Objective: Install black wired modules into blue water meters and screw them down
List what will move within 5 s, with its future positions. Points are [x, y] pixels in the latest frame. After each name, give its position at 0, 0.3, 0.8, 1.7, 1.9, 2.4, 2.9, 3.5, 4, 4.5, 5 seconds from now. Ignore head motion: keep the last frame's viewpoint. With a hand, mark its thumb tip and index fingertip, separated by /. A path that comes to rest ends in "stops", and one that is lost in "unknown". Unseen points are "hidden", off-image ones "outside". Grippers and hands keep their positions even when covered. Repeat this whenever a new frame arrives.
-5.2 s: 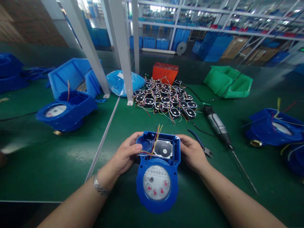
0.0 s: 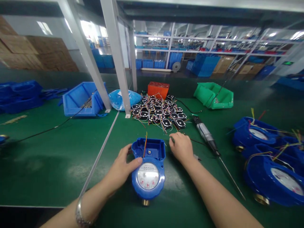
blue water meter with white dial: [148, 168] [149, 169] [149, 169] [154, 177] [154, 177] [154, 177] [155, 179] stops
blue-handled cutting pliers: [195, 157] [195, 157] [195, 157] [181, 144] [179, 141] [157, 142] [151, 144] stops
left hand: [141, 155]/[135, 143] [140, 136]/[143, 138] [137, 138]/[144, 140] [139, 144]/[148, 146] [139, 145]/[149, 147] [137, 146]/[149, 146] stops
right hand: [171, 138]/[171, 138] [171, 139]/[171, 138] [182, 137]/[184, 137] [170, 152]/[171, 137] [170, 147]/[173, 134] [165, 141]/[162, 118] [155, 149]/[153, 128] [153, 150]/[157, 129] stops

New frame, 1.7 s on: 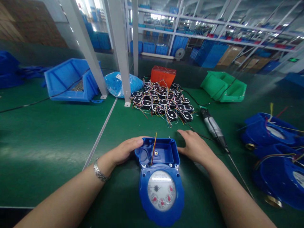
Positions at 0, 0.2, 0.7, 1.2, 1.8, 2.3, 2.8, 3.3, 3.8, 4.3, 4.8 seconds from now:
blue-handled cutting pliers: [189, 139] [186, 136] [175, 142] [164, 142] [163, 143] [164, 144] [164, 144] [164, 145] [185, 135] [192, 138] hidden
right hand: [176, 148]/[177, 131] [177, 142]/[180, 127] [194, 145]/[187, 109] [171, 151]/[168, 122] [168, 152]/[171, 123] [168, 152]/[172, 124] [167, 154]/[172, 125] [167, 154]/[172, 125] [206, 146]/[213, 112] [180, 131]/[183, 121] [172, 123]/[174, 115]

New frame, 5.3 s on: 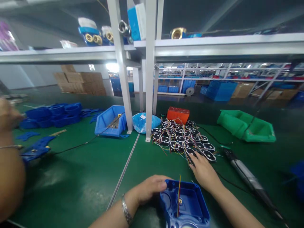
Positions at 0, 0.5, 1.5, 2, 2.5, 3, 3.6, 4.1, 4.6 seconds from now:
blue water meter with white dial: [184, 212] [182, 202] outside outside outside outside outside outside outside
black wired module: [190, 154] [190, 154] [180, 167] [176, 167] [195, 167] [188, 197] [188, 200] [185, 200] [187, 205]
silver and black electric screwdriver: [245, 174] [245, 174] [245, 174] [245, 174] [245, 174] [245, 174] [245, 174] [245, 174] [247, 182]
left hand: [167, 186]/[178, 187] [164, 180]/[177, 189] [162, 170]/[158, 159] [167, 171]/[168, 169] [159, 172]/[162, 173] [164, 180]/[160, 188] [168, 182]/[174, 178] [171, 186]/[175, 182] [178, 188]/[176, 185]
right hand: [192, 165]/[190, 155] [191, 163]/[189, 153] [180, 171]/[180, 167] [178, 174]/[175, 165] [195, 173]/[195, 162] [193, 207]/[185, 194] [192, 212]/[185, 197] [187, 208]/[186, 213] [229, 162]/[224, 159]

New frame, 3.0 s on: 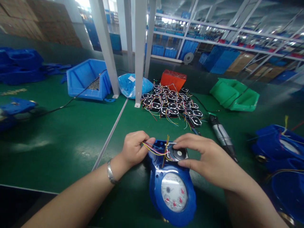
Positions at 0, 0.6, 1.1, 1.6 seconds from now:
black wired module: [176, 153] [176, 155] [172, 155] [173, 158]
left hand: [154, 139]/[148, 146] [158, 141]/[164, 138] [160, 145]/[164, 142] [167, 146]/[165, 144]
right hand: [179, 160]/[174, 150] [177, 163]/[173, 153] [173, 160]/[171, 164] [216, 125]/[211, 123]

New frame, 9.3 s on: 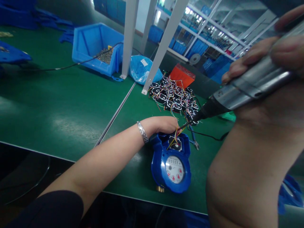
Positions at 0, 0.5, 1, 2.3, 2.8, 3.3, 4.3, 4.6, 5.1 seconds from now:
black wired module: [175, 144] [175, 144] [175, 144] [181, 140] [180, 141] [179, 140] stops
silver and black electric screwdriver: hidden [233, 113] [230, 118] [218, 135] stops
left hand: [180, 134]/[176, 136] [180, 135]/[176, 139] [181, 130]/[176, 135] [170, 139]/[171, 130] [166, 143]/[168, 132] [166, 142]/[168, 130] [163, 144]/[166, 129] stops

